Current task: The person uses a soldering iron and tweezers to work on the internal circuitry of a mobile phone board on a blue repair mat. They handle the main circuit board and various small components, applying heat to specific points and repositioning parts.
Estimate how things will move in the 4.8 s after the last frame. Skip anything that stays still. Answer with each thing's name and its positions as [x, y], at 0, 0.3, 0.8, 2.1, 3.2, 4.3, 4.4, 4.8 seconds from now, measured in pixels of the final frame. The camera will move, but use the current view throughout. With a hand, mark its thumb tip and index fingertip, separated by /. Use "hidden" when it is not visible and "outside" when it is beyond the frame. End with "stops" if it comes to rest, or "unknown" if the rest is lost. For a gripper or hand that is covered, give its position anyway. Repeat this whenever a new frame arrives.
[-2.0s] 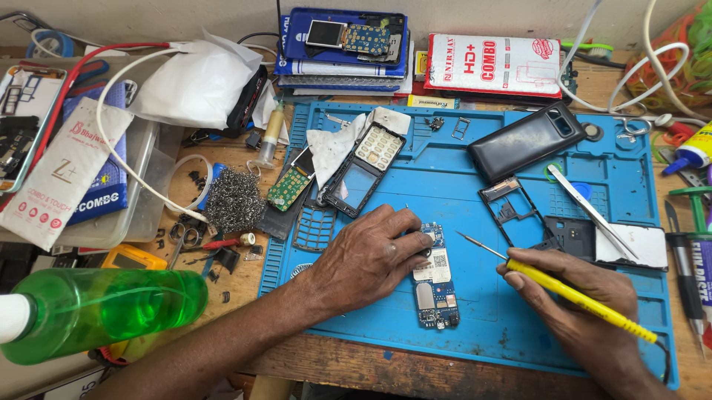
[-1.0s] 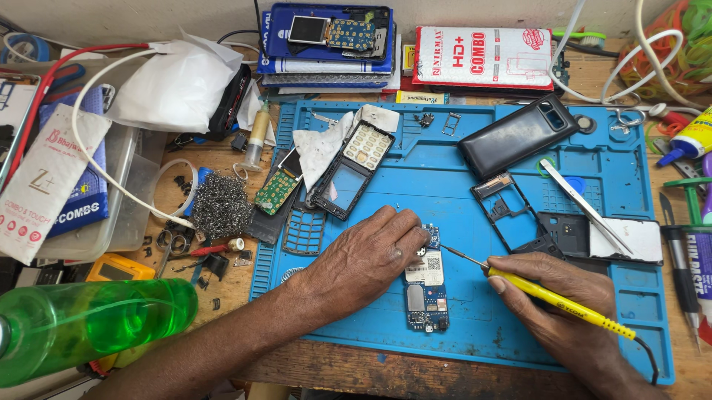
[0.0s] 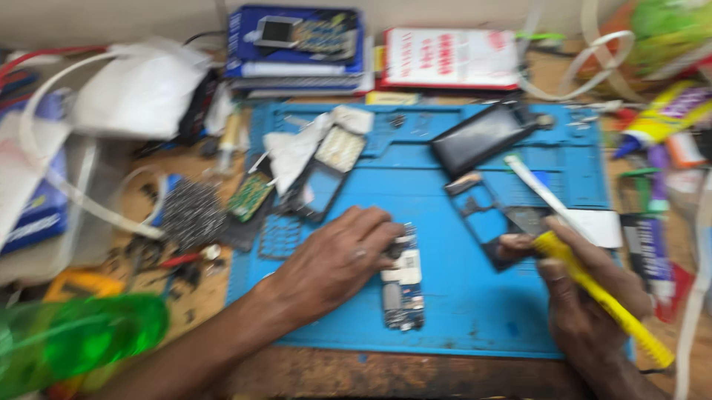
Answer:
yellow soldering iron: [590, 287] [628, 252] [536, 271] [530, 284] outside outside outside outside
curved metal tweezers: [540, 189] [567, 192] [409, 244] [371, 223] [365, 229] [611, 177] stops
left hand: [391, 270]/[398, 234] [402, 262]/[413, 226] [419, 271]/[429, 252] [395, 232]/[391, 229] [408, 240]/[412, 233] [696, 149]/[653, 116] [685, 161]/[650, 108] [610, 304]/[616, 265]
right hand: [538, 254]/[544, 225] [597, 227]/[604, 202] [473, 272]/[491, 255] [481, 271]/[493, 252] outside outside outside outside

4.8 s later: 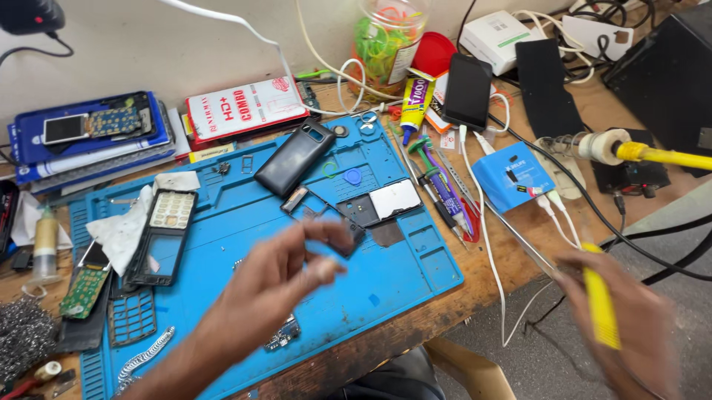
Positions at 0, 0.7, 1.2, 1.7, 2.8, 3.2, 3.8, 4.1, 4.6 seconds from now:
yellow soldering iron: [599, 298] [409, 310] [355, 300] [354, 294] [354, 297] [354, 298] [352, 297] [376, 276] [390, 273]
long straight metal tweezers: [521, 238] [64, 338] [135, 304] [158, 300] [145, 302] [154, 304] [151, 305] [121, 287] [320, 155]
left hand: [335, 271]/[346, 239] [98, 352]/[109, 332] [162, 308]/[151, 298] [177, 303]/[165, 292] [169, 303]/[160, 292] [175, 306]/[165, 294] [169, 307]/[156, 296] [132, 282]/[123, 259] [305, 163]/[303, 164]
right hand: [561, 281]/[566, 260] [363, 311]/[371, 294] [323, 298]/[323, 284] [324, 299]/[322, 282] [322, 299]/[319, 282] [322, 301]/[318, 281] [320, 302]/[317, 284] [343, 280]/[347, 261] [356, 265]/[364, 251]

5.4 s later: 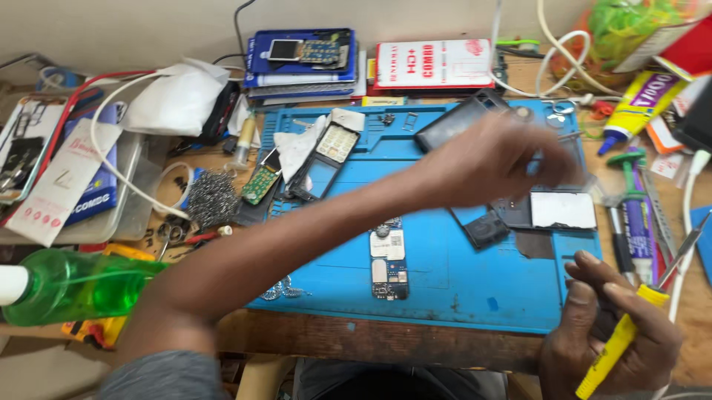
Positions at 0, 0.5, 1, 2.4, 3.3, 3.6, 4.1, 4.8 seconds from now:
yellow soldering iron: [629, 328] [488, 330] [497, 310] [503, 295] [498, 291] [507, 280] [472, 268] [465, 267]
curved metal tweezers: [590, 183] [442, 315] [328, 264] [352, 223] [352, 215] [354, 214] [356, 216] [359, 216]
long straight metal tweezers: [522, 143] [508, 152] stops
left hand: [558, 190]/[571, 186] [401, 323]/[405, 312] [352, 258]/[356, 254] [368, 226]/[366, 218] stops
right hand: [573, 292]/[600, 298] [461, 347]/[454, 324] [457, 308]/[463, 296] [464, 278]/[473, 266] [460, 277]/[466, 264] [487, 272]/[479, 237] [432, 256]/[433, 234] [426, 261]/[424, 238]

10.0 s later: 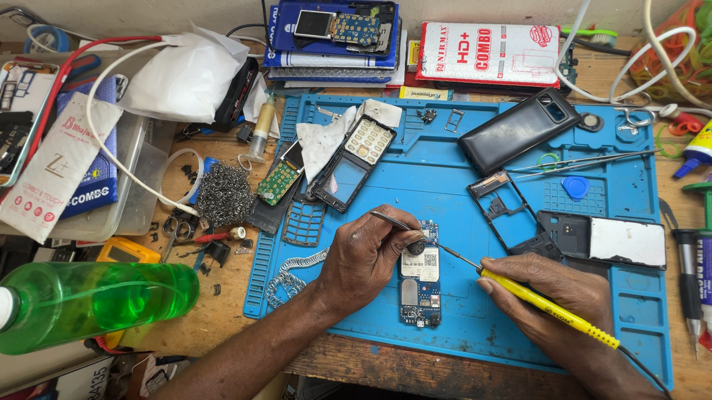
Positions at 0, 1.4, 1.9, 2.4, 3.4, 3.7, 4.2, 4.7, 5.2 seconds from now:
yellow soldering iron: [536, 299] [401, 390] [402, 388] [404, 388] [597, 306] [595, 304] [592, 304] [572, 314] [544, 308]
curved metal tweezers: [393, 221] [209, 299] [208, 301] [207, 301] [403, 228] [406, 228] [403, 226] [398, 220] [401, 216]
left hand: [416, 238]/[415, 231] [233, 295]/[240, 280] [233, 297]/[239, 282] [232, 298]/[235, 282] [425, 241]/[424, 233] [425, 241]/[424, 235] [423, 241]/[423, 235] [421, 239]/[419, 229] [425, 235]/[422, 231]
right hand: [486, 286]/[486, 259] [386, 377]/[374, 350] [387, 376]/[374, 350] [390, 371]/[380, 346] [555, 293]/[554, 263] [552, 291]/[554, 261] [549, 291]/[548, 261] [526, 297]/[528, 268] [503, 297]/[503, 269]

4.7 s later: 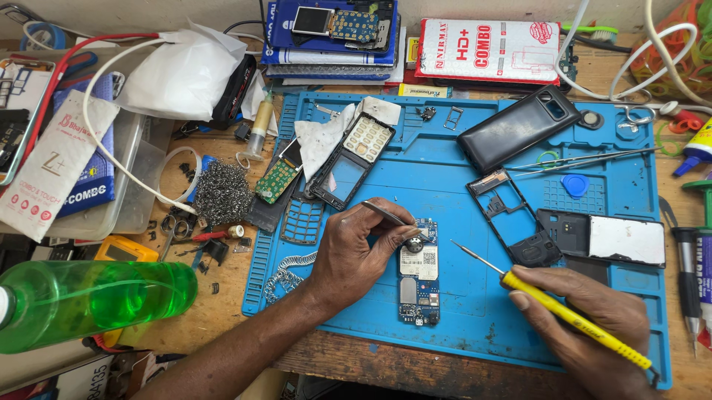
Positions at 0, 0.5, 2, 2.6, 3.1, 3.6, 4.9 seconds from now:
yellow soldering iron: [562, 311] [534, 305] hidden [535, 303] [532, 304] stops
right hand: [517, 294]/[518, 265] [493, 294]/[494, 266] unknown

